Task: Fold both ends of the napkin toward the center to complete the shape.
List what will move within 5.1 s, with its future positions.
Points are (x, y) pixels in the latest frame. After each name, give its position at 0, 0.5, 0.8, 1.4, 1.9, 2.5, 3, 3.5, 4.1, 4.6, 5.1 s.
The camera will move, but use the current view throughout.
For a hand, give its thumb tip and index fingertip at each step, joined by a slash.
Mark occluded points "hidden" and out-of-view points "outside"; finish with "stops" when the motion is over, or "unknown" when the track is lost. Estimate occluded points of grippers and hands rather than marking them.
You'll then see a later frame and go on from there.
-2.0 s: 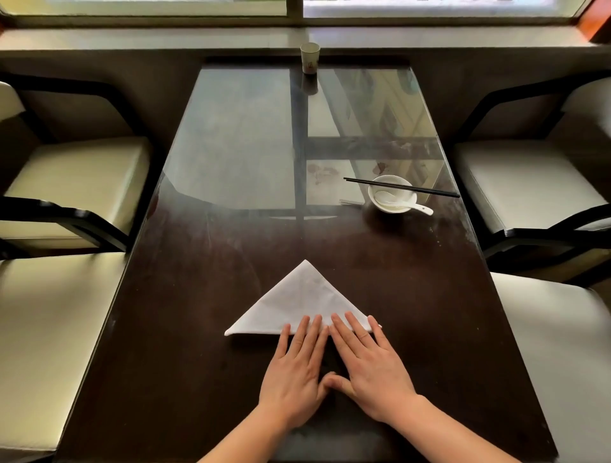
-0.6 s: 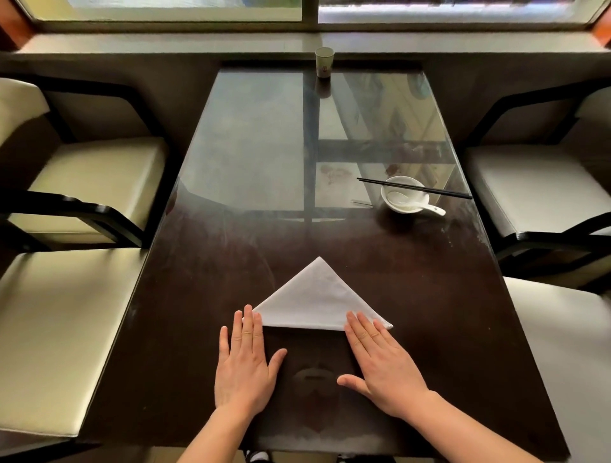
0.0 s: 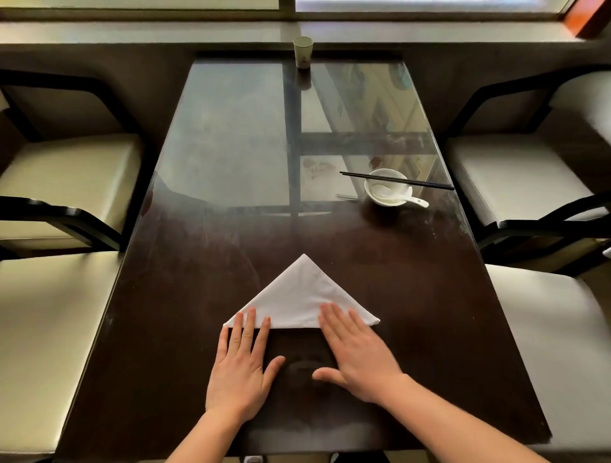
left hand: (280, 354)/(263, 320) (281, 353)/(263, 319) (279, 352)/(259, 314) (269, 351)/(246, 315) (271, 349)/(247, 315) (271, 345)/(248, 311) (275, 327)/(264, 288) (261, 334)/(249, 295) (308, 291)/(304, 257) (306, 290)/(299, 254) (263, 316)/(239, 298)
right hand: (314, 370)/(323, 313) (344, 365)/(357, 314) (342, 359)/(356, 308) (254, 353)/(251, 298) (274, 298)/(285, 250) (279, 303)/(290, 256) (281, 304)/(290, 257) (289, 295)/(302, 251) (305, 310)/(323, 265) (345, 337)/(365, 291) (355, 315)/(370, 307)

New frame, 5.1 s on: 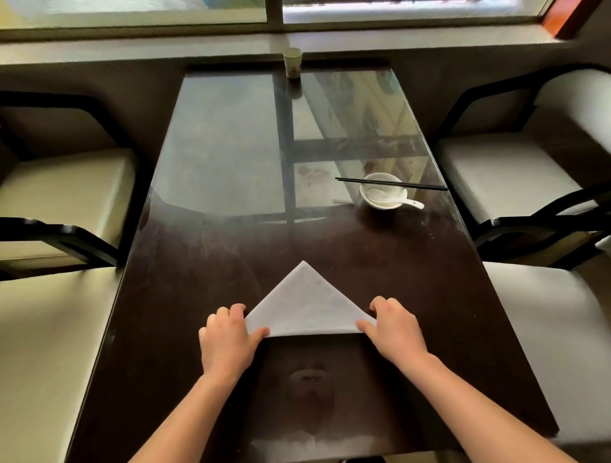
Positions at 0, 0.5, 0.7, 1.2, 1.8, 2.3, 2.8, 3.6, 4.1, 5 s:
white triangular folded napkin: (305, 308) (306, 310) (304, 310) (306, 311) (311, 313) (316, 308) (346, 293) (393, 251) stops
left hand: (266, 325)/(241, 308) (249, 327)/(246, 322) (246, 329)/(247, 323) (247, 330)/(251, 333) (250, 330)/(257, 331) (249, 317)/(257, 315) (278, 291)/(284, 289) (333, 251)/(338, 252) stops
right hand: (358, 319)/(372, 310) (358, 322)/(373, 321) (358, 317)/(366, 322) (366, 318)/(368, 325) (372, 317)/(373, 324) (379, 310)/(379, 317) (415, 295)/(412, 302) (456, 257)/(455, 262) (447, 259)/(446, 264) (445, 255)/(444, 263)

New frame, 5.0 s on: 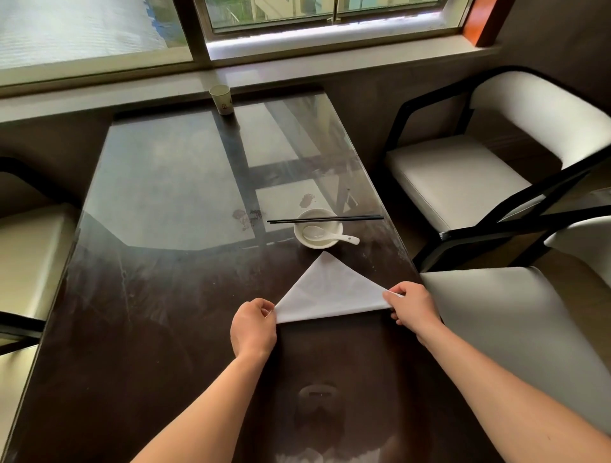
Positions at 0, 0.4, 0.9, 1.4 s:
left hand: (269, 309)/(273, 307) (265, 315)/(269, 314) (268, 339)/(273, 329) (258, 350)/(248, 309)
right hand: (387, 291)/(387, 300) (386, 291)/(388, 299) (391, 295)/(393, 288) (392, 307)/(390, 294)

